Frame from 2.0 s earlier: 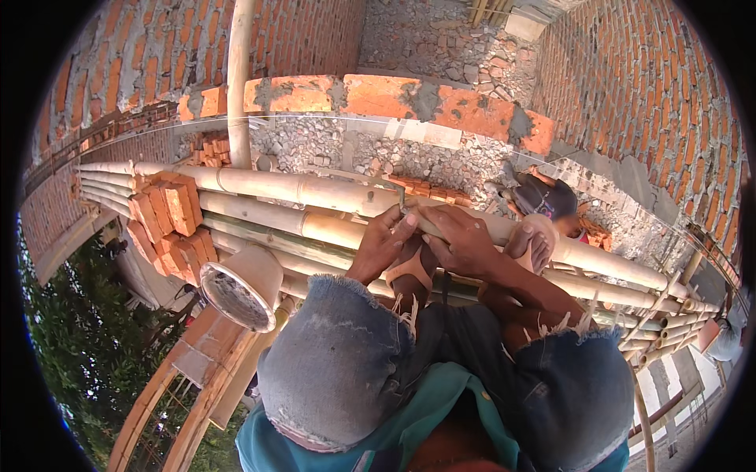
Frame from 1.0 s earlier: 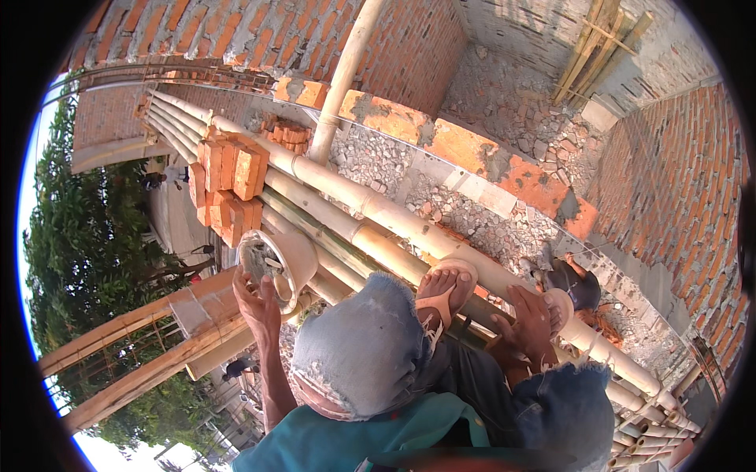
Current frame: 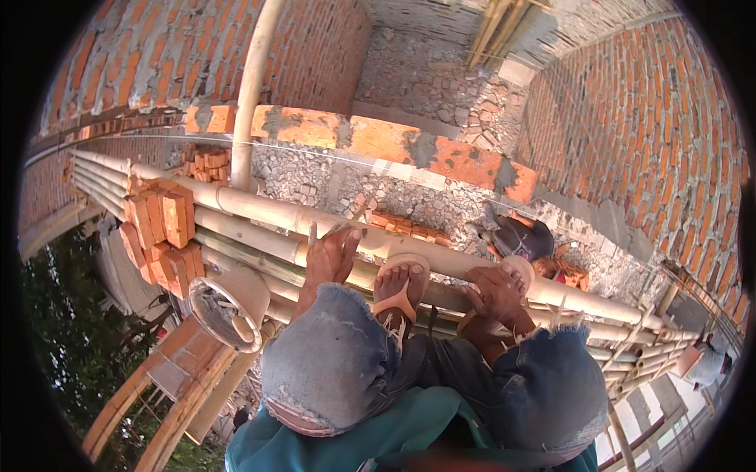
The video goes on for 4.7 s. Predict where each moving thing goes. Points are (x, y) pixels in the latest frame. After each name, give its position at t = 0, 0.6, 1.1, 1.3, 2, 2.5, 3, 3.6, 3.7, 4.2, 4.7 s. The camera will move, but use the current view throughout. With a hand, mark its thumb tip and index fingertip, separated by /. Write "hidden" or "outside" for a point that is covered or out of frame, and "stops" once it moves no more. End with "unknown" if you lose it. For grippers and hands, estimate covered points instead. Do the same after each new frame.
hooked steel rebar rod: hidden hidden hidden hidden (533, 211) (528, 225) (536, 239) (571, 256) (588, 256) (609, 287) (586, 275)
hooked steel rebar rod: hidden hidden hidden hidden (533, 214) (528, 227) (536, 241) (570, 257) (587, 259) (607, 289) (585, 277)
left hand: (356, 236)/(343, 220) (387, 224)/(373, 225) (428, 244)/(421, 227) (466, 280)/(461, 260) (520, 313)/(507, 309) (482, 256)/(465, 244) (524, 277)/(511, 258) (634, 329)/(600, 299) (657, 318)/(644, 273) (509, 257)/(505, 230) (446, 229)/(452, 205)
right hand: (465, 289)/(469, 274) (533, 278)/(538, 270) (581, 248)/(578, 245) (575, 237)/(572, 237) (519, 214)/(520, 210) (495, 236)/(497, 231) (501, 250)/(499, 239) (521, 238)/(521, 229) (536, 229)/(531, 227) (625, 286)/(605, 278) (631, 286)/(614, 281)

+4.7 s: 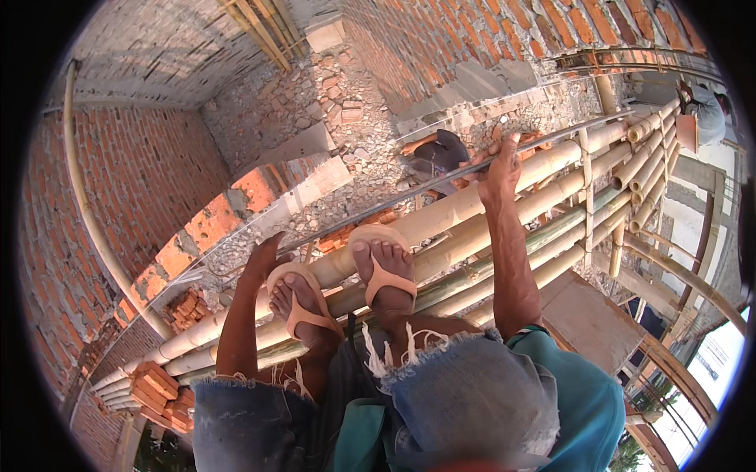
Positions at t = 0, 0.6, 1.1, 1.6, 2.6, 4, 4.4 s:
hooked steel rebar rod: (451, 175) (319, 201) (315, 177) (310, 175) (288, 180) (355, 133) (298, 159)
hooked steel rebar rod: (451, 178) (322, 203) (318, 179) (313, 177) (294, 190) (358, 143) (307, 174)
left hand: (291, 258)/(284, 233) (268, 243)/(254, 238) (252, 222)/(242, 216) (173, 252)/(166, 254) (159, 275)/(155, 277) (166, 276)/(162, 268) (167, 274)/(163, 268)
right hand: (519, 135)/(492, 149) (512, 110)/(496, 118) (498, 90)/(488, 97) (496, 93)/(483, 94) (491, 88)/(483, 91) (471, 86)/(456, 88) (504, 81)/(488, 78)

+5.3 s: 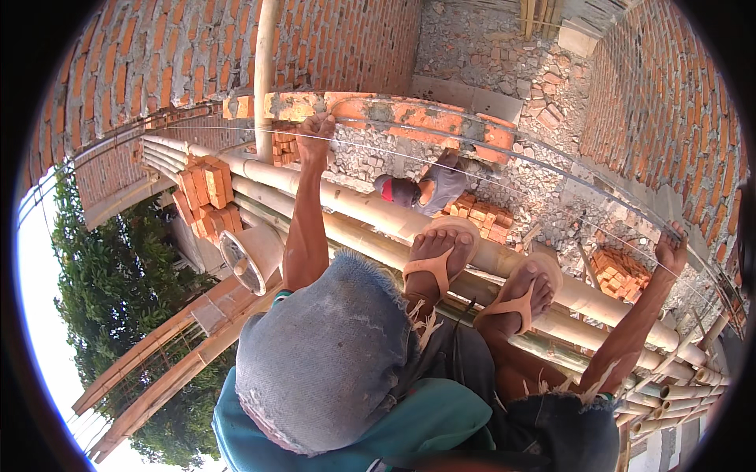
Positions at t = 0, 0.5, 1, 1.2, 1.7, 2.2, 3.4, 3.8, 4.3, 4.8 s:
hooked steel rebar rod: (520, 133) (526, 135) (558, 148) (576, 159) (586, 164) (586, 164) (582, 155) (547, 136) (541, 133) (520, 129)
hooked steel rebar rod: (515, 155) (521, 155) (552, 167) (570, 173) (580, 175) (581, 175) (573, 174) (537, 161) (528, 158) (516, 152)
left hand: (332, 116)/(328, 116) (332, 113)/(329, 111) (317, 109)/(317, 110) (316, 103)/(314, 108) (324, 105)/(320, 112) (325, 103)/(318, 113) (329, 100)/(321, 112) (332, 104)/(329, 109) (337, 100)/(333, 109) (338, 112)/(335, 116)
right hand: (684, 239)/(681, 228) (684, 238)/(682, 230) (677, 233)/(674, 222) (678, 233)/(675, 223) (678, 232)/(675, 224) (677, 234)/(675, 227) (678, 233)/(672, 223) (678, 236)/(673, 231) (600, 163)/(604, 152) (587, 165)/(589, 159)

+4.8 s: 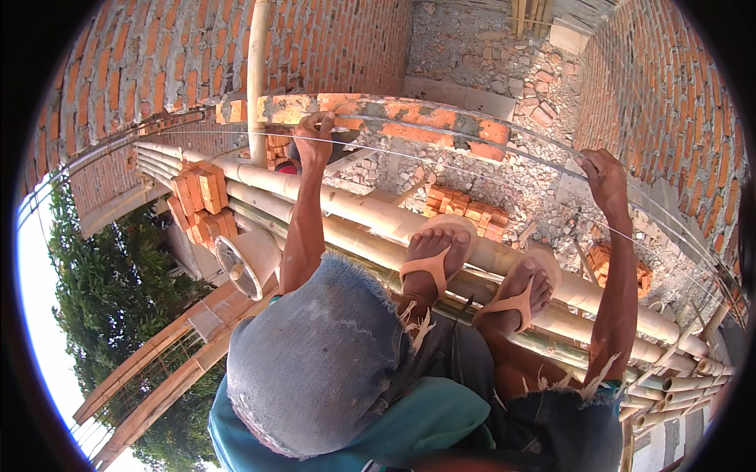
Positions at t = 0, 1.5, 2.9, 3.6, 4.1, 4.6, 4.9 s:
hooked steel rebar rod: (514, 126) (514, 124) (563, 146) (518, 129) (524, 127) stops
hooked steel rebar rod: (510, 150) (514, 157) (527, 161) (511, 158) (515, 159) (524, 157) (524, 157)
left hand: (331, 114)/(329, 118) (317, 120)/(323, 118) (299, 110)/(305, 115) (333, 108)/(326, 115) (355, 113)/(344, 113) stops
right hand: (582, 160)/(584, 154) (584, 159)/(586, 152) (587, 162)/(588, 165) (609, 173)/(610, 169) stops

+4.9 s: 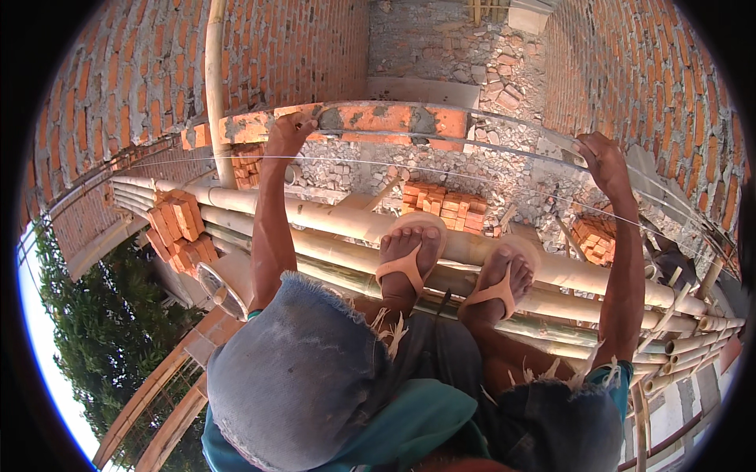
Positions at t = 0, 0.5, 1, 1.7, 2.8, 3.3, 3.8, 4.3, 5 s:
hooked steel rebar rod: (484, 113) (482, 116) (481, 114) (528, 123) (558, 258) (593, 325) (573, 350) (596, 435) hidden
left hand: (316, 121)/(306, 120) (315, 121)/(311, 119) (316, 122)/(309, 118) (241, 92)/(252, 81) (259, 88)/(273, 79) (311, 76)/(321, 66) (354, 76)/(362, 68) (415, 132)/(416, 129) (489, 301)/(504, 284)
right hand: (578, 147)/(581, 141) (578, 148)/(581, 146) (577, 145)/(580, 141) (547, 144)/(549, 133) (554, 256)/(552, 252) (582, 356)/(565, 359) (563, 367)/(547, 366) (591, 438)/(574, 433) unknown

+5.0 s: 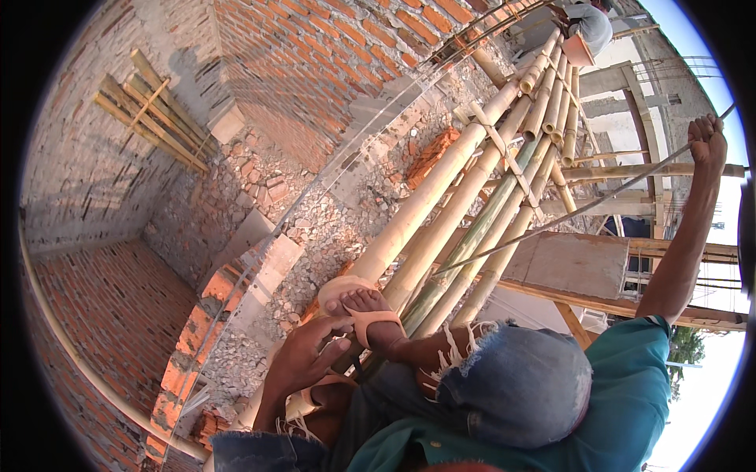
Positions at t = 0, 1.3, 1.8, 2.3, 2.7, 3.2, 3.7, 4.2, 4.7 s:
hooked steel rebar rod: (673, 157) (300, 262) (299, 227) (287, 216) (281, 209) (265, 223) (284, 204) stops
left hand: (348, 343)/(347, 321) (205, 378)/(201, 370) (198, 378)/(192, 372) (195, 368)/(188, 362) (193, 341)/(189, 335) (203, 326)/(198, 321) (178, 377)/(174, 371) unknown
right hand: (714, 114)/(710, 117) (411, 152)/(399, 157) (372, 147)/(361, 150) (365, 129)/(354, 131) (367, 120)/(361, 121) (368, 104)/(365, 107) (339, 131)/(338, 124) (336, 131)/(336, 129) (343, 124)/(342, 125)

